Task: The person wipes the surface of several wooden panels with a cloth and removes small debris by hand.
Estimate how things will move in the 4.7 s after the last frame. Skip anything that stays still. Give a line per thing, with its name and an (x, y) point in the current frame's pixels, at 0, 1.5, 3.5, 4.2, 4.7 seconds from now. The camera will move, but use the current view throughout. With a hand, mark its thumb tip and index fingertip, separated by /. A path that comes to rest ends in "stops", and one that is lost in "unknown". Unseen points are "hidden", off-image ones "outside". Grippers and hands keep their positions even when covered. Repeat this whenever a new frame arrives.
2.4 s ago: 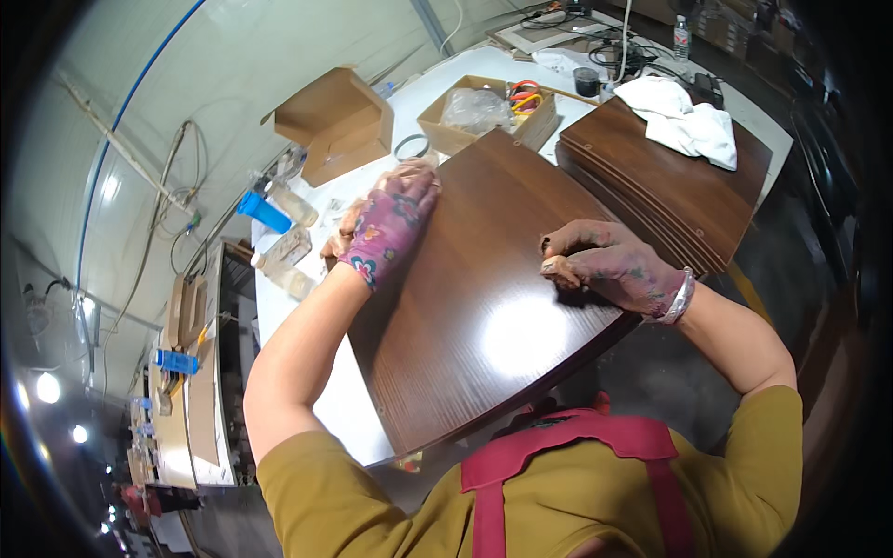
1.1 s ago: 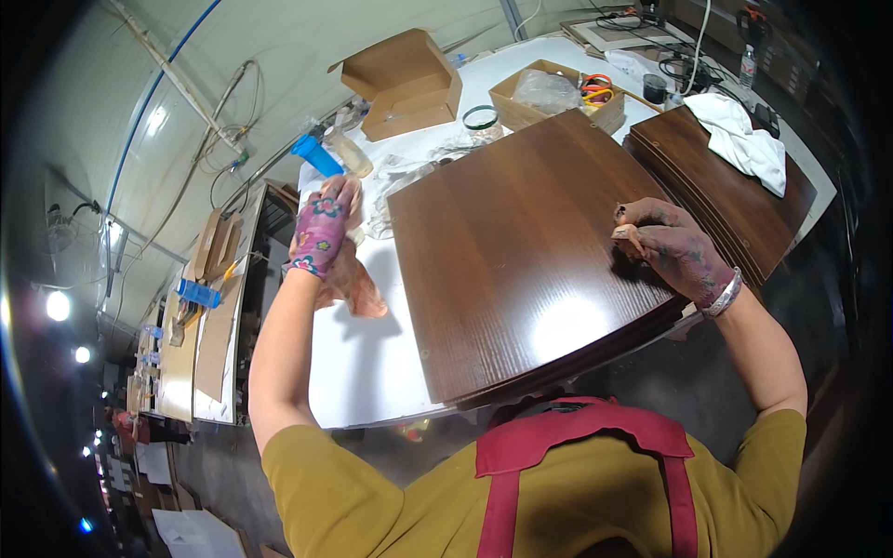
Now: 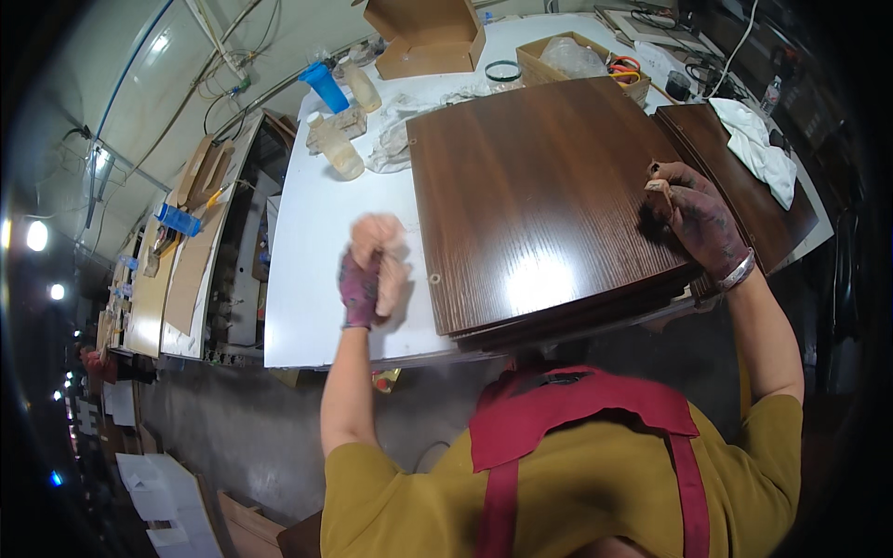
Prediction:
peach wiping cloth: (382, 258) (564, 208) (575, 123) (655, 191) (645, 188)
small brown-stained wad: (659, 194) (724, 111) (656, 37) (595, 69) (586, 66)
left hand: (384, 255)/(369, 239) (545, 197)/(545, 176) (590, 85)/(573, 77) (667, 160)/(666, 131) (661, 149)/(642, 124)
right hand: (673, 192)/(656, 175) (739, 114)/(723, 99) (668, 32)/(655, 29) (603, 69)/(588, 58) (593, 83)/(584, 70)

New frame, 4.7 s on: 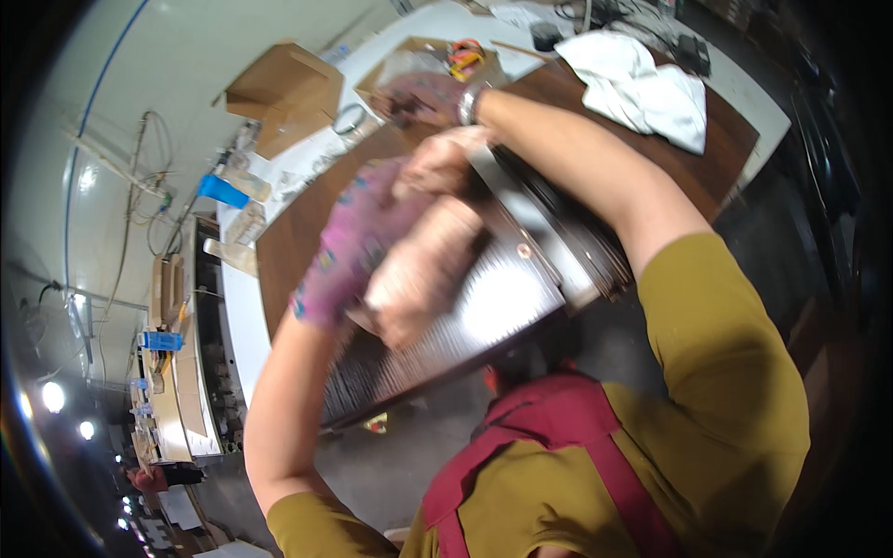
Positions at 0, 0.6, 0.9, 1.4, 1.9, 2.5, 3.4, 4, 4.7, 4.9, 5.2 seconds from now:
peach wiping cloth: (430, 251) (358, 269) (449, 331) (366, 358) (325, 372) (304, 339) (311, 326) (305, 343) (246, 295) (289, 347) (289, 343)
small brown-stained wad: (384, 102) (377, 112) (406, 108) (409, 107) (398, 121) (396, 171) (417, 250) (418, 256) (426, 250) (463, 272) (468, 260)
left hand: (429, 200)/(417, 167) (336, 193)/(326, 185) (474, 248)/(463, 200) (359, 293)/(343, 260) (317, 310)/(300, 290) (321, 317)/(296, 280) (331, 330)/(331, 316) (333, 338)/(333, 329) (267, 303)/(264, 296) (294, 323)/(294, 315) (251, 230)/(252, 218)
right hand: (398, 115)/(384, 107) (380, 122)/(367, 114) (408, 98)/(396, 100) (412, 109)/(402, 104) (399, 113)/(391, 110) (401, 157)/(389, 153) (421, 242)/(409, 227) (417, 245)/(408, 229) (429, 240)/(417, 223) (470, 275)/(464, 241) (470, 264)/(472, 233)

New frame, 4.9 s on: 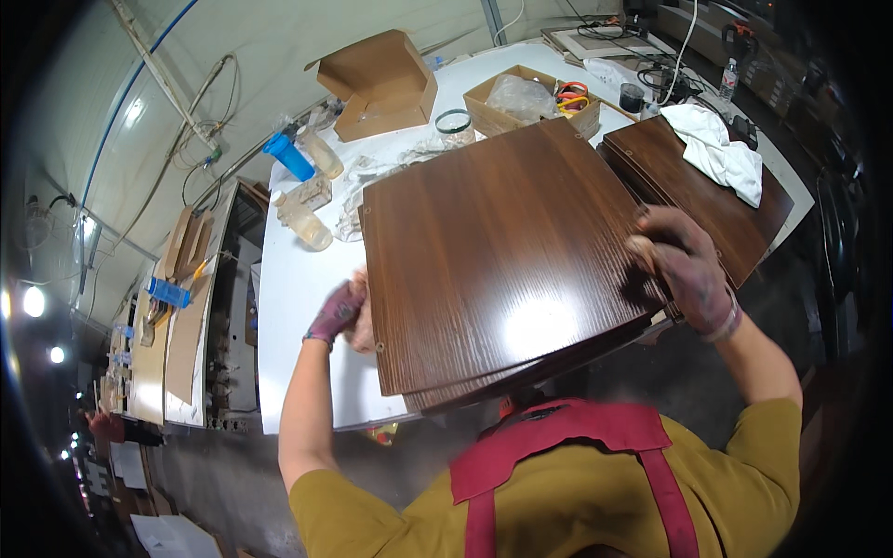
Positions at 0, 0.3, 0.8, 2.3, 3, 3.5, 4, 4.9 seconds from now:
peach wiping cloth: (361, 318) (382, 319) stops
small brown-stained wad: (639, 251) (636, 245) (719, 194) (467, 129) (368, 200) (437, 165) (528, 128) (577, 125)
glossy dark wooden panel: (502, 251) (504, 251) (474, 211) (520, 276) (513, 273) stops
left hand: (366, 296)/(364, 289) (368, 180)/(365, 171) (372, 96)/(365, 104) (440, 275)/(427, 238) (441, 273)/(426, 238) (431, 276)/(418, 238) (415, 278)/(410, 239) (415, 277)/(410, 240)
right hand: (648, 252)/(642, 227) (640, 247)/(642, 225) (730, 194)/(723, 175) (474, 137)/(470, 132) (374, 206)/(371, 200) (448, 169)/(440, 162) (532, 132)/(523, 125) (573, 129)/(576, 127)

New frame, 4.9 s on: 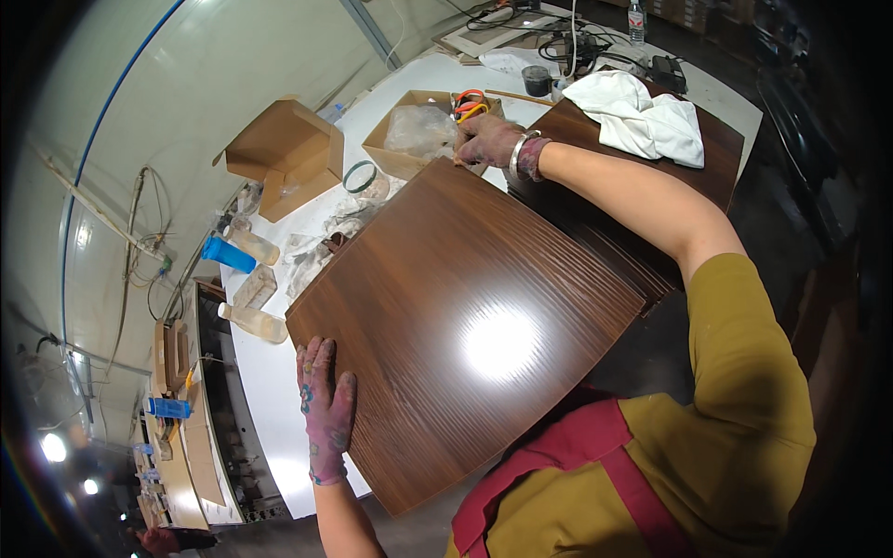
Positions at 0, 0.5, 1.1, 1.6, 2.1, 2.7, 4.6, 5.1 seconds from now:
peach wiping cloth: (355, 398) (355, 398) (355, 398) (355, 398) (355, 398) (355, 398) (378, 385) (408, 466)
small brown-stained wad: (460, 153) (553, 217) (681, 302) (621, 337) (428, 495) (353, 470) (408, 253) (406, 261)
left hand: (347, 378)/(330, 346) (342, 372)/(327, 341) (354, 364)/(344, 334) (356, 365)/(347, 335) (366, 361)/(355, 330) (504, 481)/(466, 449) (376, 383)/(364, 366) (377, 497)/(359, 447)
right hand: (457, 160)/(461, 156) (551, 223)/(557, 219) (687, 308)/(682, 287) (616, 348)/(625, 336) (438, 500)/(429, 501) (389, 484)/(367, 475) (406, 245)/(393, 238) (413, 247)/(397, 251)

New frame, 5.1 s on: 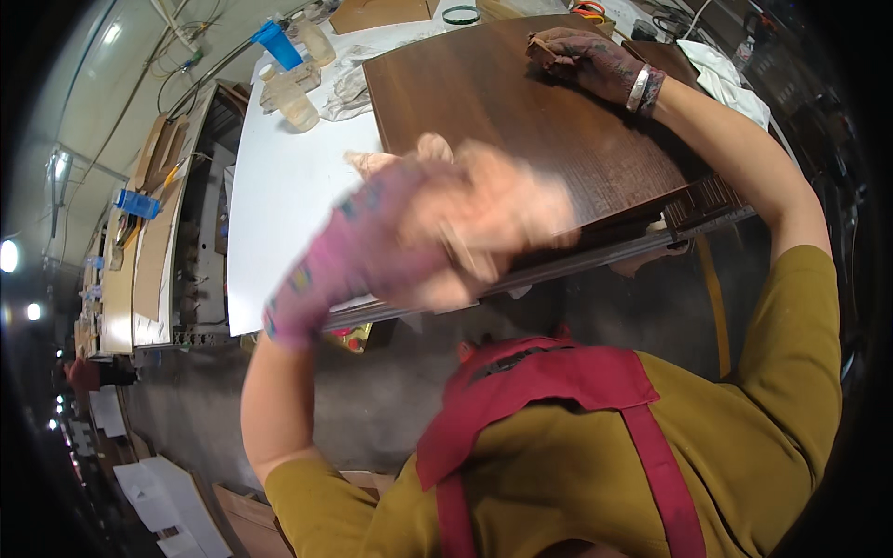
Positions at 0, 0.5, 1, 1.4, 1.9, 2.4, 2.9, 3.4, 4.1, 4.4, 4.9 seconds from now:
peach wiping cloth: (481, 216) (384, 325) (646, 225) (744, 243) (736, 197) (308, 61) (364, 204) (363, 188) stops
small brown-stained wad: (540, 50) (530, 61) (545, 64) (581, 5) (723, 28) (749, 106) (716, 112) (676, 108) (660, 118) (678, 114) (674, 107)
glossy dark wooden panel: (516, 126) (516, 126) (516, 126) (516, 126) (516, 126) (516, 126) (533, 134) (515, 108) (458, 117) (289, 183) (252, 281)
left hand: (432, 238)/(435, 169) (385, 388)/(346, 317) (627, 272)/(650, 204) (718, 269)/(743, 208) (716, 214)/(730, 169) (233, 59)/(190, 25) (382, 173)/(387, 175) (383, 127)/(391, 153) (318, 133)/(339, 119) (155, 256)/(163, 236) (174, 330)/(187, 316)
right hand: (558, 40)/(533, 42) (542, 50)/(522, 56) (550, 55)/(543, 65) (596, 3)/(575, 7) (741, 37)/(720, 18) (762, 106)/(744, 90) (730, 118)/(716, 99) (688, 110)/(676, 98) (677, 117)/(664, 103) (689, 132)/(682, 105) (687, 112)/(679, 98)

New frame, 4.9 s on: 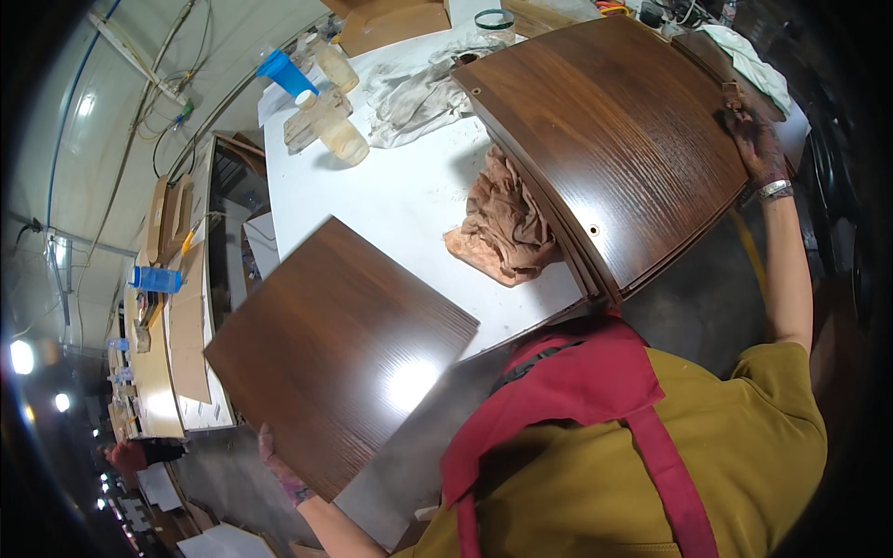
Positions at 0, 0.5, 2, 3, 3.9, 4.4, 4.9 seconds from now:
small brown-stained wad: (733, 98) (734, 98) (437, 71) (558, 24) (619, 19) (716, 88) (789, 166)
glossy dark wooden panel: (342, 349) (386, 303) (396, 264) stops
left hand: (261, 429)/(272, 409) (308, 362)/(316, 364) (631, 156)/(611, 121) (601, 163)/(595, 124) unknown
right hand: (745, 102)/(733, 89) (744, 105)/(735, 91) (441, 78)/(438, 73) (568, 22)/(558, 21) (623, 24)/(615, 18) (723, 96)/(715, 87) (792, 177)/(788, 168)

